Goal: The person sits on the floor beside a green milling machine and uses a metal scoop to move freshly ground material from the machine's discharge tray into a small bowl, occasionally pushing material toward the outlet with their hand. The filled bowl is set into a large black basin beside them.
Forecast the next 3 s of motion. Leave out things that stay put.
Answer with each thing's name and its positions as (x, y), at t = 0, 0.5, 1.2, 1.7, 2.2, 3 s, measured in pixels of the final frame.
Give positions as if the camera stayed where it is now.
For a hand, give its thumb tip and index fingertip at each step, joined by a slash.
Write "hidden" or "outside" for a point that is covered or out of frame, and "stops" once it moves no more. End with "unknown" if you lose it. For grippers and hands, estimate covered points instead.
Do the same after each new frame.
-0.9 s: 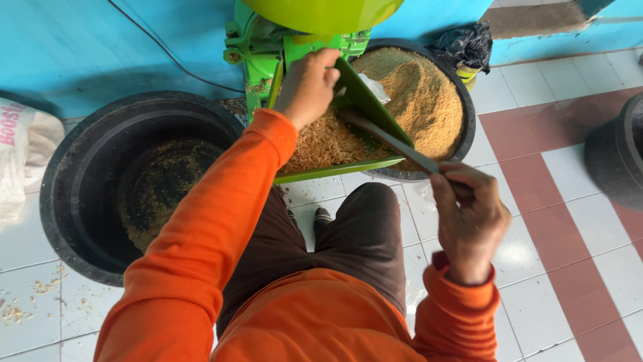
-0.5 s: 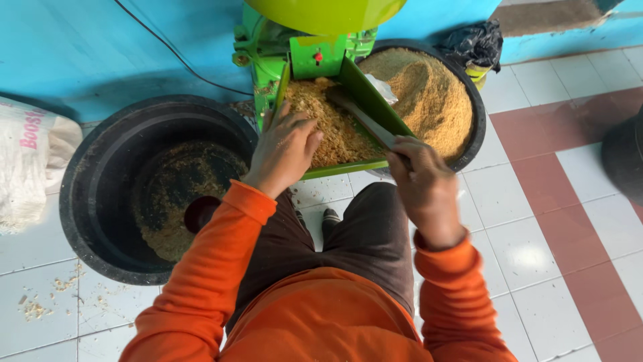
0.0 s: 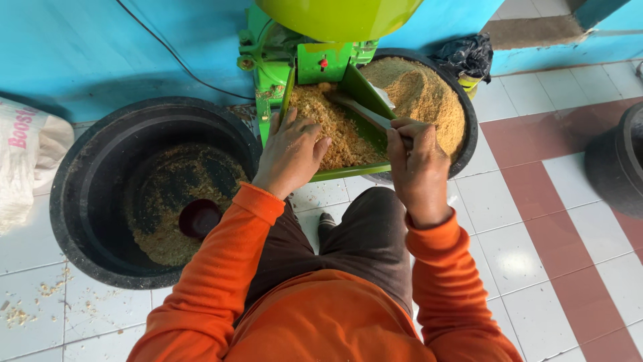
long flat metal scoop: (372, 118) (378, 119) (383, 115) (514, 129) (429, 128) (369, 114)
small heap of coarse brown ground grain: (329, 129) (331, 128) (331, 129) (316, 114) (327, 128) (324, 126)
left hand: (327, 141)/(318, 129) (326, 144)/(318, 134) (329, 148)/(322, 133) (358, 168)/(373, 162) (323, 130)/(321, 118) (318, 137)/(315, 132)
right hand: (397, 133)/(408, 135) (405, 136)/(415, 140) (411, 128)/(413, 122) (590, 134)/(599, 130) (467, 138)/(480, 129) (392, 132)/(401, 126)

